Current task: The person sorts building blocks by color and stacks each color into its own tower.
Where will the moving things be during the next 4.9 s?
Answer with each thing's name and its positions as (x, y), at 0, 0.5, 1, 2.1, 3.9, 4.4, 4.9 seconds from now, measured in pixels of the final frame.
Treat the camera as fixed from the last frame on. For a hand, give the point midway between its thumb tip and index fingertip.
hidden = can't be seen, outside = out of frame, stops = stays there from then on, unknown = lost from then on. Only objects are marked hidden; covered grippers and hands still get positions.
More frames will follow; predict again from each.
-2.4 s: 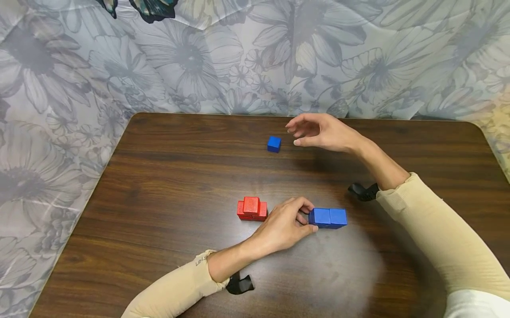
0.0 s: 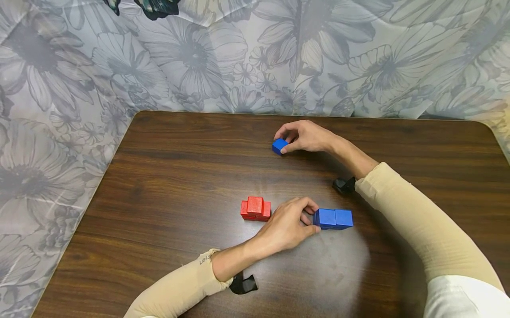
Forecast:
blue cube block: (280, 147) (281, 146) (290, 146) (306, 149) (334, 183) (339, 194) (341, 202)
right hand: (285, 145) (287, 144) (296, 143) (314, 146) (345, 184) (348, 195) (349, 203)

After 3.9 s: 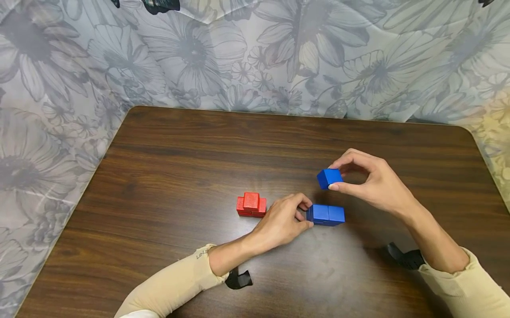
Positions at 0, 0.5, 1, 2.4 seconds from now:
blue cube block: (329, 179) (333, 190) (335, 198) hidden
right hand: (339, 181) (341, 191) (343, 199) unknown

